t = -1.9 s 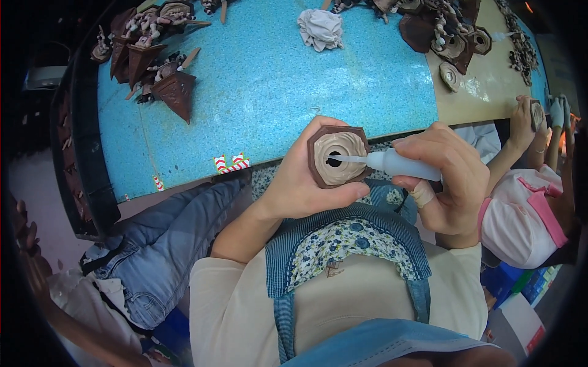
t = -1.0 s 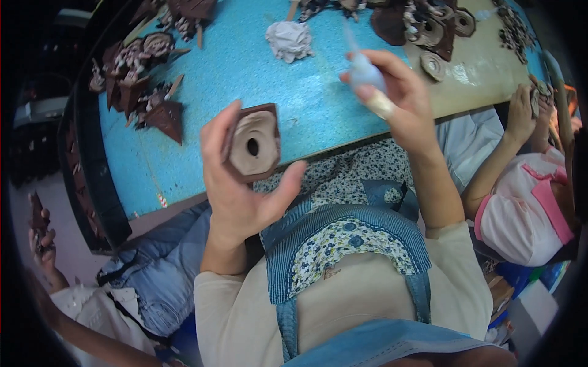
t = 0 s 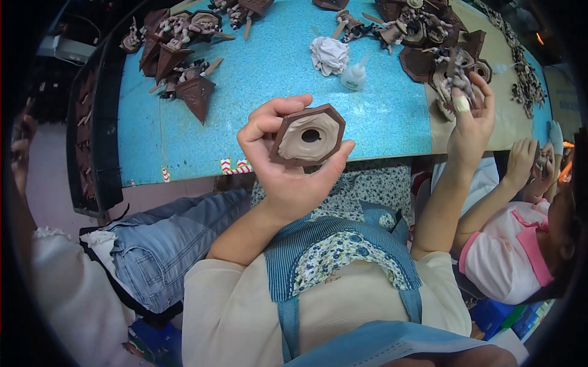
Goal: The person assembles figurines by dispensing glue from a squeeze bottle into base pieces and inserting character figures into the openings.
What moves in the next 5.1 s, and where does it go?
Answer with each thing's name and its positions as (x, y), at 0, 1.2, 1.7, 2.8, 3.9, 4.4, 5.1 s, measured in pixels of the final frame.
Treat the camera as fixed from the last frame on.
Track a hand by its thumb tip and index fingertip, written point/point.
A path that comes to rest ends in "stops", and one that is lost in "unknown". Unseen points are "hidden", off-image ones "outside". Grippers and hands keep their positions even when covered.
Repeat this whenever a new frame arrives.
brown pyramid base: (310, 136) (299, 164) (306, 181) (355, 178) (343, 177) (350, 167) (171, 61)
small character figure: (458, 78) (364, 162) (371, 168) (360, 178) (372, 178) (372, 160) (192, 37)
left hand: (349, 150)/(286, 112) (353, 181)/(335, 148) (357, 191)/(342, 153) (365, 200)/(354, 149) (370, 219)/(371, 164) (373, 195)/(366, 149) (170, 25)/(126, 17)
right hand: (457, 90)/(468, 74) (385, 173)/(399, 128) (368, 184)/(371, 157) (366, 190)/(363, 168) (370, 195)/(370, 163) (376, 151)/(363, 126) (353, 95)/(357, 72)

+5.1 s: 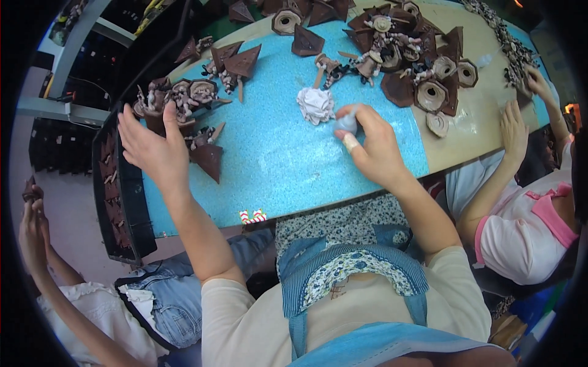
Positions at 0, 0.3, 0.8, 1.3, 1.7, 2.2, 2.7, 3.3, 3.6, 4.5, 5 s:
translucent glue squeeze bottle: (347, 123) (369, 135) (402, 149) (391, 172) (388, 181) (390, 196) (391, 203) (385, 200) (408, 160) (335, 136) (335, 136)
brown pyramid base: (306, 41) (306, 41) (308, 145) (320, 190) (327, 194) (338, 196) (341, 198) (344, 201) (329, 196) (256, 156) (255, 168)
left hand: (177, 104)/(137, 99) (290, 60)/(305, 36) (277, 125)/(306, 118) (346, 215)/(327, 168) (353, 218)/(331, 171) (364, 225)/(345, 173) unknown
right hand: (345, 138)/(345, 117) (362, 145)/(363, 115) (397, 156)/(396, 133) (390, 182)/(394, 158) (387, 193)/(394, 162) (389, 209)/(398, 178) (384, 224)/(400, 190) (380, 225)/(399, 189) (413, 171)/(414, 144) (331, 66)/(347, 50) (360, 62)/(374, 44)

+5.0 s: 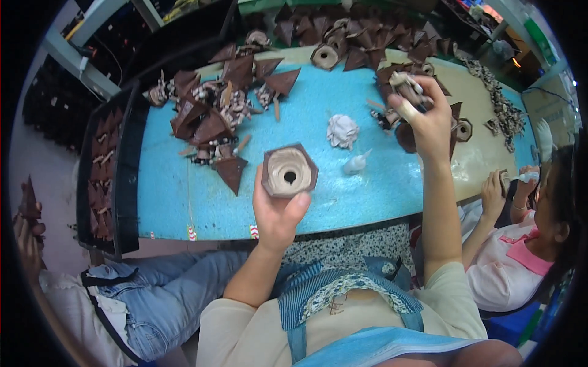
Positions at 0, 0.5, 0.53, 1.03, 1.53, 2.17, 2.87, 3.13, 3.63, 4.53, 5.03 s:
brown pyramid base: (289, 172) (341, 208) (341, 210) (316, 214) (254, 182) (243, 194) (239, 189) (247, 186) (248, 190) (249, 189) (253, 189)
small character figure: (407, 92) (392, 211) (391, 213) (365, 214) (297, 166) (284, 168) (275, 166) (285, 164) (287, 166) stops
left hand: (314, 197)/(278, 152) (375, 234)/(353, 193) (376, 236)/(354, 195) (352, 226)/(326, 194) (288, 178)/(260, 163) (275, 185)/(240, 170) (268, 179)/(231, 170) (272, 178)/(240, 169) (277, 183)/(242, 171) (280, 182)/(247, 170) (285, 182)/(254, 171)
right hand: (391, 101)/(404, 89) (392, 223)/(387, 200) (391, 224)/(386, 202) (366, 231)/(365, 198) (369, 55)/(369, 53) (349, 4)/outside (339, 15)/(343, 18) (360, 31)/(366, 36) (287, 16)/outside (338, 40)/(328, 24) (256, 23)/(256, 14)

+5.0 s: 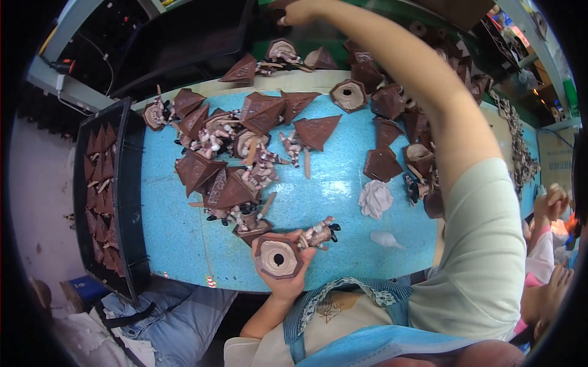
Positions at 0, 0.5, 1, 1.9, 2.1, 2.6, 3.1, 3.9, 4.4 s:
brown pyramid base: (278, 258) (280, 259) (264, 253) (267, 253) (267, 251) (262, 260) (327, 309) (364, 307) (372, 304)
small character figure: (318, 235) (321, 236) (303, 231) (310, 230) (311, 229) (310, 239) (368, 306) (410, 294) (391, 310)
left hand: (311, 252)/(278, 238) (314, 254)/(281, 238) (291, 247)/(258, 232) (296, 248)/(262, 229) (300, 244)/(268, 229) (294, 253)/(272, 242) (356, 312)/(342, 297) (383, 325)/(372, 289) (382, 318)/(381, 290)
right hand: (278, 27)/(276, 14) (336, 39)/(326, 30) (401, 26)/(399, 7) (431, 61)/(427, 58) (438, 61)/(437, 57) (543, 133)/(541, 131) (364, 318)/(375, 296) (405, 305)/(408, 284) (388, 313)/(393, 310)

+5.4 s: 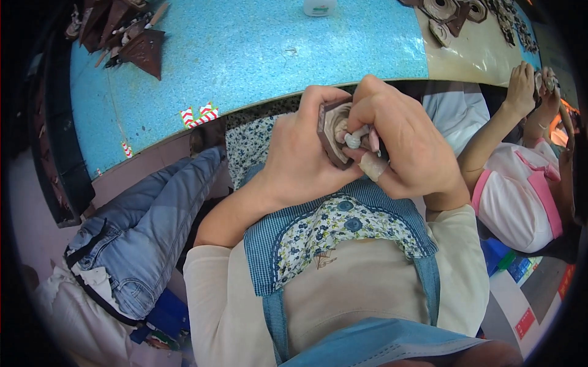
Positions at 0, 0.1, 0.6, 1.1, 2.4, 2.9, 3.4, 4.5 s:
translucent glue squeeze bottle: (319, 6) (319, 6) (319, 6) (319, 6) (400, 39) (404, 88) (401, 94) (400, 99)
brown pyramid base: (340, 132) (340, 133) (333, 154) (95, 40) hidden hidden hidden hidden
small character figure: (360, 139) (361, 137) (342, 147) (113, 5) hidden hidden hidden hidden
brown pyramid base: outside outside outside outside (296, 53) (317, 92) (320, 100) (317, 105)
left hand: (367, 155)/(342, 94) (367, 157)/(342, 97) (310, 187)/(351, 155) (131, 35)/(83, 28) (327, 76)/(278, 18) (360, 130)/(323, 58) (359, 137)/(328, 64) (357, 137)/(321, 76)
right hand: (360, 147)/(357, 125) (360, 149)/(357, 125) (370, 139)/(335, 132) (318, 24)/outside (393, 54)/(398, 27) (389, 121)/(408, 72) (385, 128)/(403, 79) (392, 129)/(407, 86)

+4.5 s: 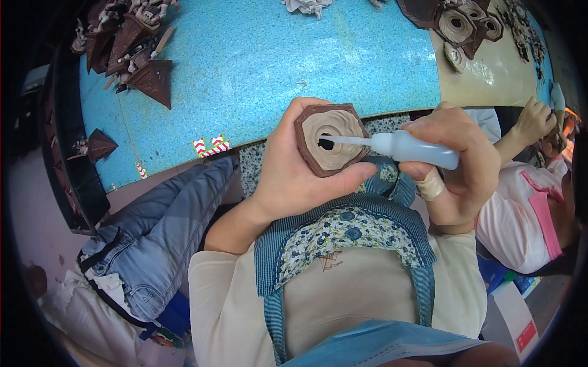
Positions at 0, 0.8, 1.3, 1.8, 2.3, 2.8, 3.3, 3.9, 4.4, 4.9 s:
translucent glue squeeze bottle: (413, 149) (336, 33) (336, 33) (336, 33) (336, 33) (336, 33) (336, 33) (336, 33) (336, 33) (412, 70)
brown pyramid base: (331, 139) (215, 85) (233, 104) (270, 113) (298, 137) (322, 133) (348, 151) (352, 151) (174, 68) (67, 86)
small character figure: hidden hidden (404, 35) (409, 63) (370, 131) (421, 133) (361, 172) (369, 144) (197, 20) hidden
left hand: (368, 177)/(336, 110) (269, 91)/(178, 63) (301, 95)/(189, 93) (315, 154)/(253, 81) (359, 157)/(311, 102) (364, 182)/(333, 102) (371, 181)/(354, 120) (378, 197)/(369, 128) (247, 81)/(158, 16) unknown
right hand: (401, 180)/(421, 134) (372, 26)/outside (405, 43)/(416, 36) (397, 83)/(420, 52) (361, 159)/(367, 109) (407, 155)/(416, 119) (370, 177)/(367, 154) (374, 159)/(364, 123) (406, 75)/(422, 22) (444, 107)/(458, 79)

